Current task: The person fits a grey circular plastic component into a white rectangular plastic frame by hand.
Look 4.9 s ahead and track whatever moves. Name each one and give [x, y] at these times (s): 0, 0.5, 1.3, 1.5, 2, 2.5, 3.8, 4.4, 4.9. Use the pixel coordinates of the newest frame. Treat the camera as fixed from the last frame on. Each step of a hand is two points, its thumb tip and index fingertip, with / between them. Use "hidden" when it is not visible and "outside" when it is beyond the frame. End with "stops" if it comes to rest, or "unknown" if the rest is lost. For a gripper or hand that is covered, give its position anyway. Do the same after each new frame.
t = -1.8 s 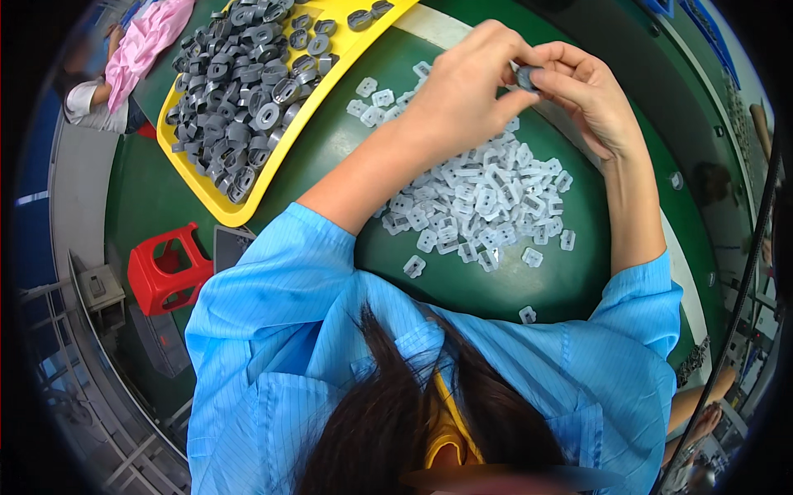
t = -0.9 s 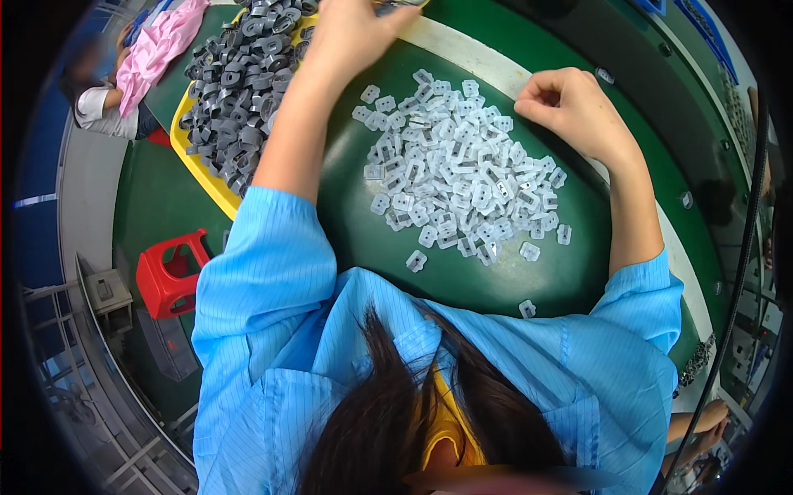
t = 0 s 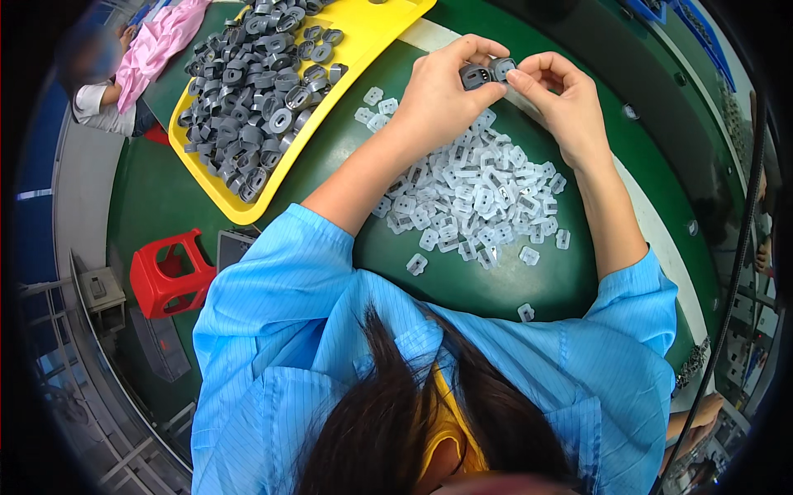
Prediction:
grey round plastic component: [502, 69] [517, 83] [560, 70] [573, 81] [615, 128] [672, 220] stops
grey round plastic component: [475, 77] [486, 62] [430, 53] [453, 57] [459, 43] [472, 59] [550, 43] [635, 125] [635, 125]
grey round plastic component: hidden hidden hidden hidden hidden hidden hidden [427, 15] [477, 58]
grey round plastic component: hidden hidden hidden hidden hidden hidden hidden [401, 29] [454, 68]
white rectangular plastic frame: [504, 69] [517, 83] [561, 70] [570, 78] [601, 107] [643, 157] stops
left hand: [500, 91]/[497, 58] [504, 80]/[500, 55] [436, 49]/[435, 34] [459, 55]/[458, 45] [479, 65]/[468, 33] [485, 72]/[484, 45] [342, 41]/[331, 21] [426, 31]/[421, 4] [477, 76]/[479, 47]
right hand: [512, 77]/[517, 74] [522, 83]/[518, 76] [566, 66]/[566, 57] [544, 61]/[542, 50] [492, 66]/[495, 66] [487, 59]/[490, 53] [546, 47]/[550, 38] [495, 107]/[498, 96] [514, 96]/[495, 83]

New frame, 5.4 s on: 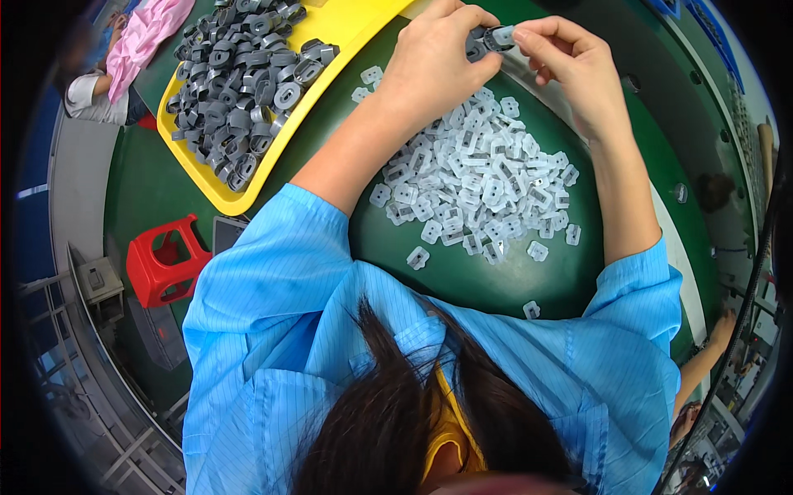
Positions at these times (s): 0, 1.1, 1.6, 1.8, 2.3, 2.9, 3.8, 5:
grey round plastic component: [498, 38] [507, 56] [511, 57] [511, 58] [513, 54] [522, 62] [664, 139] [664, 139]
grey round plastic component: [476, 47] [476, 58] [480, 58] [480, 58] [482, 57] [495, 62] [483, 43] [525, 55]
grey round plastic component: hidden hidden hidden hidden hidden hidden [460, 35] [503, 57]
white rectangular plastic frame: [504, 36] [507, 56] [511, 57] [511, 58] [513, 54] [522, 62] [664, 139] [664, 139]
left hand: [493, 52]/[493, 23] [497, 66]/[507, 40] [499, 68]/[508, 43] [499, 71]/[505, 44] [503, 69]/[504, 44] [501, 73]/[507, 43] [481, 62]/[482, 35] [520, 65]/[540, 35]
right hand: [519, 36]/[516, 45] [521, 60]/[511, 50] [527, 59]/[515, 50] [531, 57]/[519, 47] [533, 51]/[515, 50] [524, 63]/[518, 55] [531, 91]/[526, 75] [527, 55]/[518, 51]

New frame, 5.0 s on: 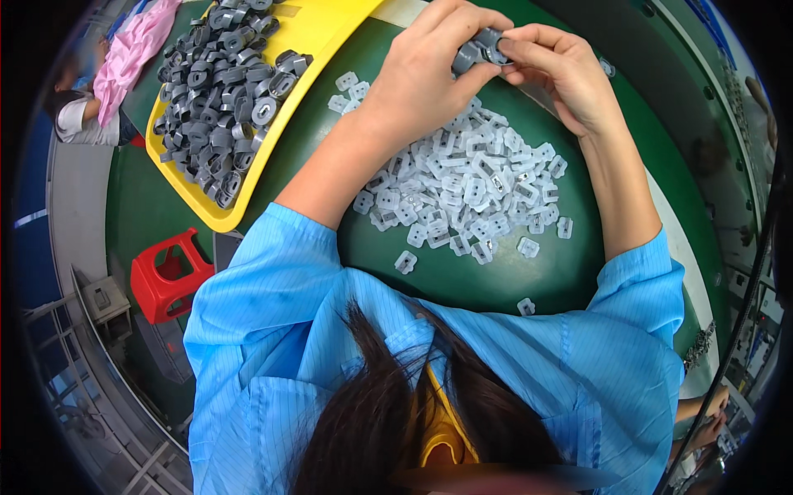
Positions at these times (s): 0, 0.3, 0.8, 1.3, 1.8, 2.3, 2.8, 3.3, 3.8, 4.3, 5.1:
grey round plastic component: [493, 47] [498, 59] [576, 34] [664, 131] stops
grey round plastic component: [473, 51] [474, 43] [419, 10] [441, 41] [488, 39] [482, 38] [484, 36] [531, 35] [628, 114] stops
grey round plastic component: [461, 62] [460, 55] [444, 51] [431, 48] [446, 47] [466, 46] [464, 37] [430, 24] [454, 32] [460, 39] [489, 48]
white rectangular plastic frame: hidden hidden hidden hidden [482, 90] [482, 90] [482, 90] [482, 90] [481, 81] [473, 77] [490, 47]
left hand: [495, 57]/[511, 24] [479, 58]/[498, 33] [443, 20]/[429, 2] [460, 56]/[449, 23] [476, 56]/[483, 28] [485, 55]/[487, 21] [484, 45]/[473, 5] [433, 29]/[436, 16] [459, 44]/[458, 25] [467, 61]/[461, 25] [492, 66]/[489, 31]
right hand: [503, 46]/[493, 43] [500, 62]/[494, 49] [563, 30]/[569, 18] [475, 79]/[482, 74] [500, 48]/[508, 48] [501, 32]/[490, 33] [502, 48]/[497, 32] [532, 33]/[534, 19] [497, 90]/[483, 76] [481, 76]/[494, 73] [492, 40]/[486, 39]

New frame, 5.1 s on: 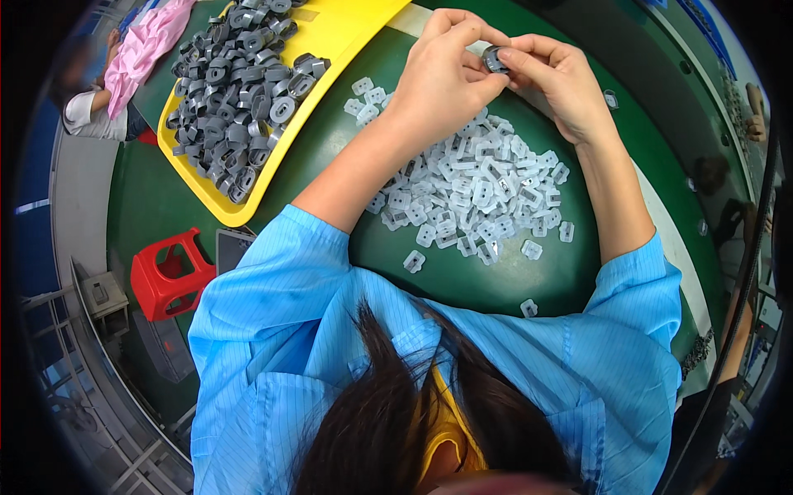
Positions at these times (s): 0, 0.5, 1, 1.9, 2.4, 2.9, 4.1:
grey round plastic component: [497, 59] [501, 69] [506, 60] [514, 83] [504, 56] [507, 70] hidden
left hand: [499, 76]/[497, 42] [497, 86]/[507, 59] [502, 72]/[510, 47] [507, 97]/[527, 75] [499, 78]/[507, 44] [502, 83]/[515, 57] [304, 95]/[318, 56]
right hand: [500, 52]/[494, 50] [513, 76]/[505, 59] [504, 56]/[501, 45] [512, 87]/[497, 68] [535, 48]/[512, 30] [506, 67]/[503, 48] [548, 41]/[553, 15]

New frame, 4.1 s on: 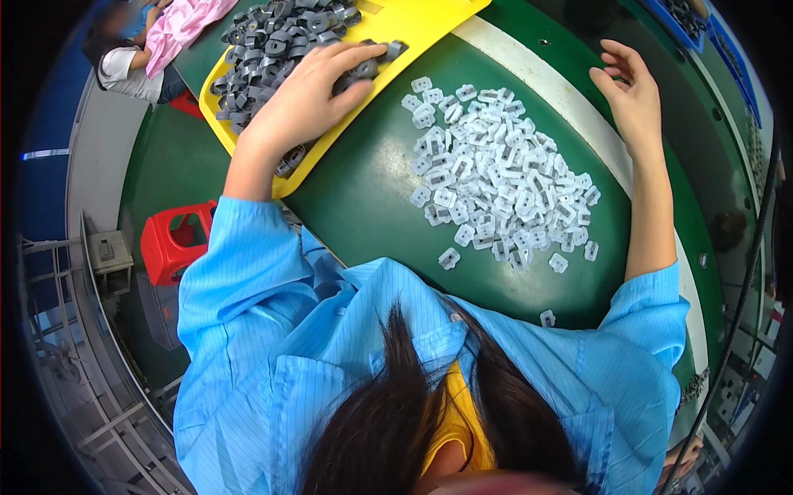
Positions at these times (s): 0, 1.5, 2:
grey round plastic component: hidden [553, 58] [559, 79]
left hand: [364, 81]/[382, 47] [548, 79]/[541, 57] [545, 88]/[549, 68]
right hand: [594, 70]/[602, 46] [561, 64]/[560, 63] [564, 76]/[557, 69]

